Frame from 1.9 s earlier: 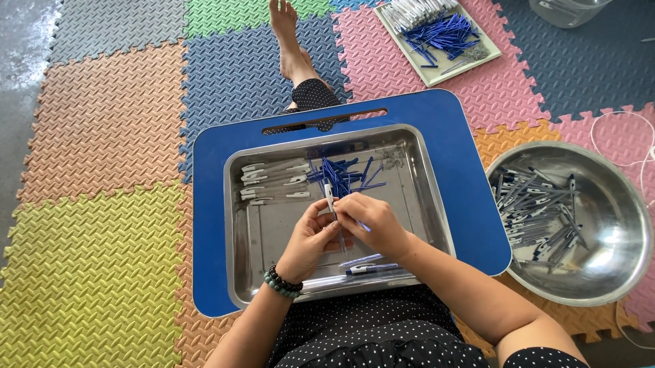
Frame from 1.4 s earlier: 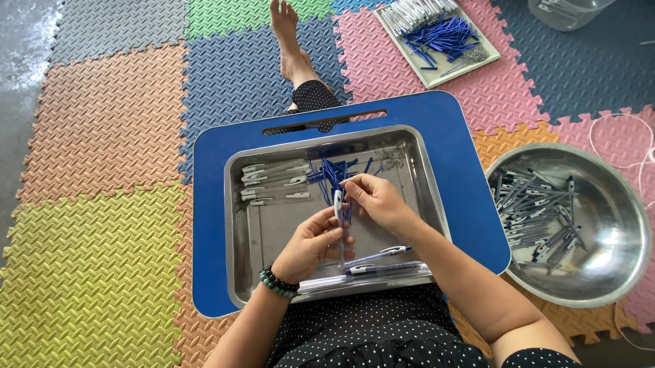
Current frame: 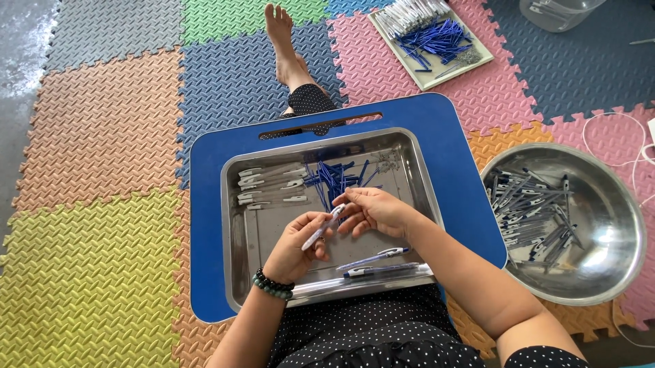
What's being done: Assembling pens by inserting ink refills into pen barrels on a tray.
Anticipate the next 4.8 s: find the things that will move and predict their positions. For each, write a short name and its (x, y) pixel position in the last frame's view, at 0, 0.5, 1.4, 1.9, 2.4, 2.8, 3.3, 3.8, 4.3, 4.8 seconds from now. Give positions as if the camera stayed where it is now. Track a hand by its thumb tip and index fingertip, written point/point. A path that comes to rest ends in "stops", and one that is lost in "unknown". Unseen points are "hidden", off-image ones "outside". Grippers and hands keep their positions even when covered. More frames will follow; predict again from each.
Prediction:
clear pen barrel with white clip: (322, 228) (308, 229) (281, 211) (284, 217) stops
clear pen barrel with white clip: (374, 258) (374, 258) (374, 258) (374, 258) (376, 259) (368, 248) (331, 217) stops
thin blue ink refill: hidden (349, 185) (403, 148) (403, 148) (407, 147) (406, 154) (360, 187) (357, 192) (360, 198) (361, 186)
left hand: (317, 217)/(327, 216) (303, 216)/(312, 218) (273, 217)/(286, 211) (323, 232)/(324, 228) (366, 264)/(367, 258) (359, 255)/(367, 249) (329, 220)/(332, 198) stops
right hand: (349, 188)/(340, 202) (361, 173)/(352, 174) (394, 148)/(392, 149) (400, 147)/(394, 145) (399, 149)/(398, 146) (389, 158)/(395, 152) (340, 200)/(344, 196) (333, 208)/(339, 201) (334, 212)/(337, 207) (340, 200)/(353, 157)

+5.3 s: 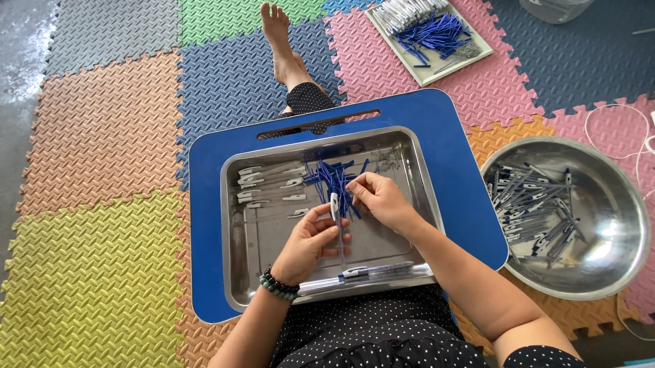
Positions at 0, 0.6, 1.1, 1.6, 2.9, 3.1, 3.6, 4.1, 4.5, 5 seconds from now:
clear pen barrel with white clip: (339, 227) (348, 241) (337, 238) (335, 242) (270, 179) (279, 177) hidden hidden hidden hidden
clear pen barrel with white clip: (376, 269) (376, 269) (376, 269) (376, 269) (376, 269) (376, 269) (376, 270) (353, 210) (326, 211) (322, 217)
thin blue ink refill: hidden hidden hidden hidden (407, 147) (409, 147) (408, 145) (411, 142) (375, 165) (351, 191)
left hand: (335, 229)/(335, 204) (345, 240)/(351, 217) (334, 229)/(340, 209) (331, 230)/(341, 219) (265, 185)/(278, 174) (271, 185)/(283, 174) (358, 272)/(358, 265) (340, 227)/(338, 215) (319, 197)/(321, 189) (315, 200)/(323, 188)
right hand: (351, 182)/(348, 189) (357, 172)/(350, 181) (352, 183)/(351, 181) (342, 203)/(339, 194) (399, 147)/(396, 148) (402, 146)/(397, 146) (397, 149)/(397, 146) (403, 143)/(399, 143) (353, 175)/(357, 172) (331, 203)/(332, 199)

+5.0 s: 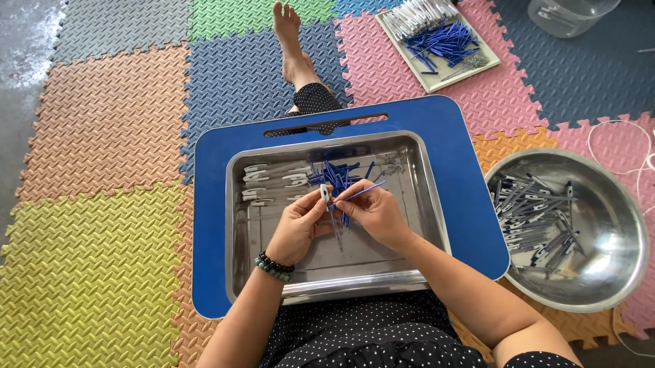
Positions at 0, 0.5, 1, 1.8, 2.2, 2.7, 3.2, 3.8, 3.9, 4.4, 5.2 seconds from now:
clear pen barrel with white clip: (332, 217) (335, 219) (334, 223) (339, 238) (339, 248) (326, 238) (325, 243) (319, 240) (317, 237) (340, 229) (284, 220)
thin blue ink refill: (359, 192) (361, 195) (353, 225) hidden hidden hidden hidden hidden hidden hidden hidden
thin blue ink refill: hidden hidden hidden hidden hidden hidden (353, 191) (355, 189) (356, 188) (412, 150) hidden
left hand: (321, 200)/(329, 188) (327, 203)/(331, 192) (330, 203)/(333, 194) (338, 217)/(345, 208) (341, 227)/(348, 218) (323, 211)/(332, 200) (326, 215)/(337, 207) (324, 213)/(336, 208) (324, 211)/(335, 207) (327, 209)/(327, 207) (296, 223)/(285, 209)
right hand: (338, 203)/(340, 199) (337, 209)/(341, 202) (337, 220)/(335, 218) (343, 193)/(347, 201) (373, 161)/(363, 162) (355, 178)/(347, 187) (362, 173)/(352, 182) (356, 185)/(351, 192) (360, 181)/(354, 187) (408, 150)/(399, 149) (373, 179)/(372, 168)

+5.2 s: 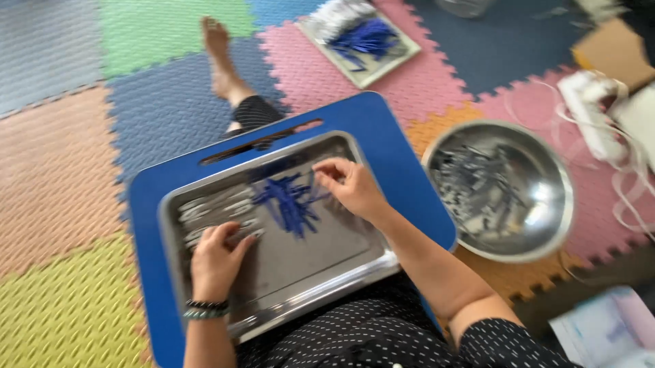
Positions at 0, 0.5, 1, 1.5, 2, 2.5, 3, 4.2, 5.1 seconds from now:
round steel bowl: (496, 190) (496, 190) (496, 190) (496, 190) (496, 190) (496, 190) (496, 190) (455, 72) (462, 46)
clear pen barrel with white clip: (237, 241) (223, 241) stops
bunch of pens: hidden hidden hidden hidden (461, 224) (491, 199) (323, 261) (314, 254) (321, 255)
left hand: (252, 241)/(239, 229) (242, 243)/(235, 232) (235, 242)/(227, 230) (231, 241)/(223, 229) (236, 241)/(226, 228) (242, 238)/(234, 227) (242, 239)/(233, 228) (306, 271)/(295, 243) (305, 278)/(297, 252)
right hand: (318, 182)/(315, 171) (456, 219)/(460, 215) (480, 223)/(487, 224) (445, 185)/(468, 201) (466, 204)/(465, 209) (484, 191)/(479, 191) (331, 295)/(303, 248) (454, 108)/(448, 104) (467, 94)/(466, 91)

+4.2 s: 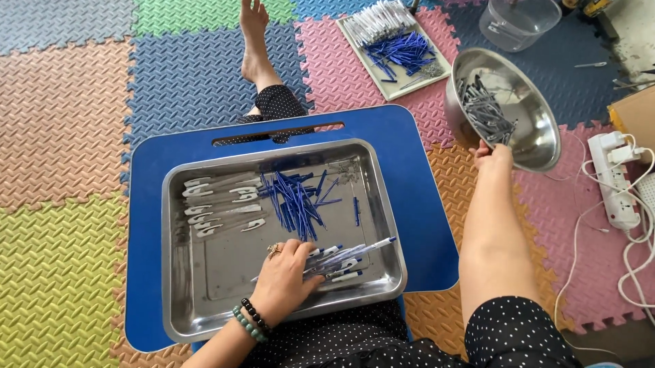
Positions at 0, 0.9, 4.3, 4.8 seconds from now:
blue lap table: (290, 223) (290, 223) (290, 223) (277, 242)
rectangular steel tray: (283, 237) (283, 237) (283, 237) (271, 257)
round steel bowl: (503, 109) (515, 87) (489, 215) (489, 215)
bunch of pens: (330, 263) (337, 260) (346, 283) (341, 283)
left hand: (319, 278)/(313, 248) (315, 284)/(312, 257) (313, 289)/(317, 287) (323, 305)/(317, 274)
right hand: (491, 144)/(485, 137) (506, 132)/(506, 129) (462, 140)/(470, 129) (432, 225)/(434, 208)

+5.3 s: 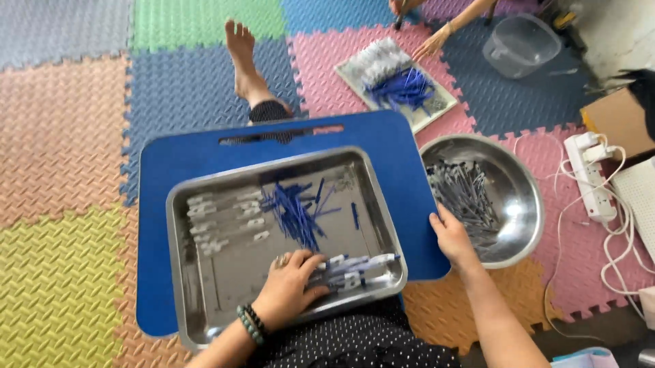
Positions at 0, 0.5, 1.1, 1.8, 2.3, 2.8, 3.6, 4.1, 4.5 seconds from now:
blue lap table: (290, 217) (306, 212) stops
rectangular steel tray: (285, 243) (298, 238) stops
clear pen barrel with white clip: hidden (306, 259) (289, 239) (299, 248) (300, 249) (298, 247) (309, 268) (306, 272) (305, 280)
thin blue ink refill: hidden hidden (338, 209) (318, 227) (325, 231) (320, 235) hidden hidden hidden
left hand: (325, 288)/(323, 258) (311, 262)/(318, 251) (286, 237)/(282, 214) (301, 247)/(297, 223) (301, 247)/(296, 222) (301, 244)/(294, 223) (310, 271)/(315, 246) (308, 268)/(308, 228) (309, 267)/(313, 239)
right hand: (433, 217)/(434, 203) (365, 211)/(367, 210) (333, 235)/(337, 231) (303, 241)/(303, 233) (303, 241)/(305, 235) (297, 240)/(298, 225) (319, 207)/(316, 213) (323, 203)/(322, 201) (336, 193)/(331, 196)

